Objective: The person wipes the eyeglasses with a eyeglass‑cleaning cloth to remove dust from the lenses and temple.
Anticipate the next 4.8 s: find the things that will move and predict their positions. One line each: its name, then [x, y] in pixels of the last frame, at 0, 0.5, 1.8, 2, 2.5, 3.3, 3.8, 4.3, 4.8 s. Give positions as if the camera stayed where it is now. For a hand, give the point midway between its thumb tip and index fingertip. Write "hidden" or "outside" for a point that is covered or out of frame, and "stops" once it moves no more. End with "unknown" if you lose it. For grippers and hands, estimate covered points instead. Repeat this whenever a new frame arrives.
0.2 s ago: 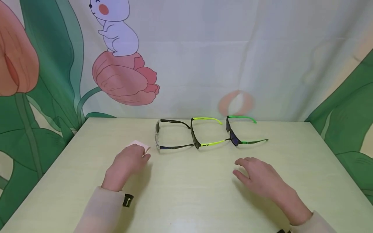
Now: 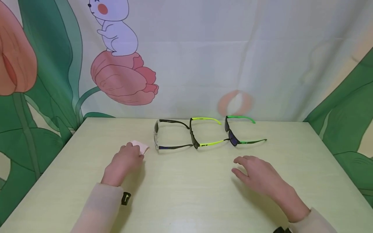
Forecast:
pale pink cleaning cloth: [140, 147] [144, 151] [146, 153] [150, 153] [154, 153] [165, 152] [173, 140] [185, 135] [194, 133]
black sunglasses with green temples: [230, 131] [230, 131] [230, 131] [230, 131] [230, 131] [229, 127] [224, 126] [214, 127] [203, 131]
left hand: [142, 152] [144, 156] [144, 155] [147, 156] [152, 154] [162, 147] [170, 137] [179, 132] [187, 131]
right hand: [225, 162] [226, 154] [231, 140] [231, 140] [230, 142] [229, 139] [227, 134] [220, 137] [211, 141]

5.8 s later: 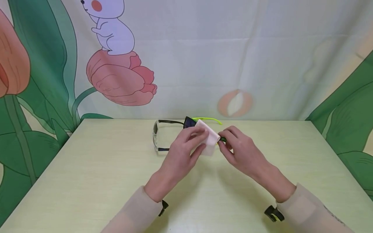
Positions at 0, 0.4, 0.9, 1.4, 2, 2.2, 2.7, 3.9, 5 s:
pale pink cleaning cloth: [209, 137] [212, 140] [212, 139] [204, 136] [214, 141] [217, 142] [208, 139] [214, 140] [218, 139]
left hand: [201, 138] [204, 142] [203, 140] [197, 137] [205, 141] [207, 142] [201, 140] [204, 140] [207, 139]

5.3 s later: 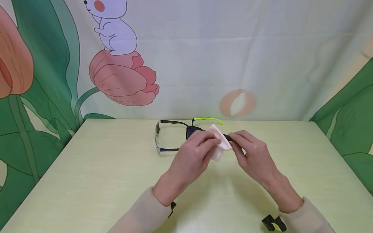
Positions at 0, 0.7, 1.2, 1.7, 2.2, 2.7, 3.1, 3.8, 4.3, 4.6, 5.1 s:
pale pink cleaning cloth: [221, 142] [206, 132] [196, 133] [200, 133] [205, 134] [198, 134] [197, 135] [205, 139] [199, 136] [197, 135] [201, 136]
black sunglasses with green temples: [204, 132] [211, 133] [211, 133] [211, 133] [212, 135] [213, 135] [213, 135] [210, 137] stops
left hand: [210, 141] [198, 134] [190, 132] [193, 132] [197, 134] [191, 134] [190, 136] [196, 140] [192, 136] [189, 136] [192, 137]
right hand: [220, 138] [224, 136] [228, 134] [229, 134] [227, 137] [230, 136] [231, 134] [226, 136] [228, 135] [229, 135] [226, 137]

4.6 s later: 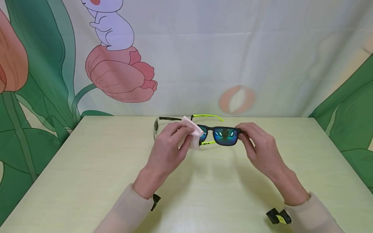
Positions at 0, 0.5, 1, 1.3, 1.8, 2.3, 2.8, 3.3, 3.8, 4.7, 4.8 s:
pale pink cleaning cloth: [196, 131] [200, 132] [202, 132] [202, 131] [203, 145] [203, 149] [205, 147] [207, 148] [209, 148] [214, 151] [214, 151]
black sunglasses with green temples: [210, 131] [209, 132] [207, 134] [205, 136] [206, 143] [206, 145] [207, 146] [206, 147] [203, 145] [199, 139] [199, 139]
left hand: [187, 133] [191, 133] [194, 133] [194, 132] [197, 140] [196, 144] [197, 144] [196, 147] [198, 147] [206, 145] [206, 144]
right hand: [228, 132] [225, 133] [222, 135] [219, 138] [220, 140] [221, 136] [220, 136] [219, 140] [217, 143] [213, 144] [213, 144]

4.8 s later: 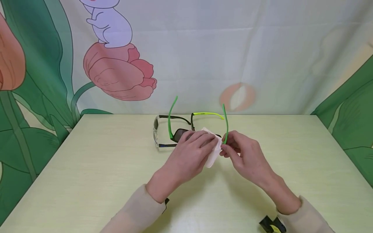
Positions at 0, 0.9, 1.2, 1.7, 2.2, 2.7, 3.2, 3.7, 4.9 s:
pale pink cleaning cloth: [214, 150] [217, 146] [215, 143] [216, 143] [218, 148] [218, 147] [218, 142] [217, 144] [205, 141]
black sunglasses with green temples: [199, 138] [200, 137] [200, 138] [200, 138] [200, 139] [199, 140] [201, 138] [205, 138] [209, 142]
left hand: [206, 143] [206, 144] [206, 143] [206, 144] [206, 146] [206, 145] [206, 143] [205, 142] [191, 138]
right hand: [213, 143] [215, 142] [214, 142] [215, 142] [215, 142] [215, 141] [216, 140] [220, 139] [223, 140]

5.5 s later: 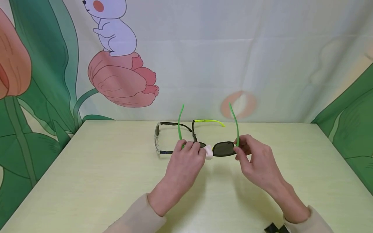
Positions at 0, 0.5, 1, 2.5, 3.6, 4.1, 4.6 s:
pale pink cleaning cloth: [209, 151] [206, 149] [207, 150] [210, 153] [214, 158] [214, 158] [213, 165]
black sunglasses with green temples: [211, 150] [209, 150] [210, 150] [213, 151] [219, 153] [221, 153] [230, 159]
right hand: [226, 145] [224, 146] [224, 145] [225, 143] [230, 138] [232, 138] [236, 135]

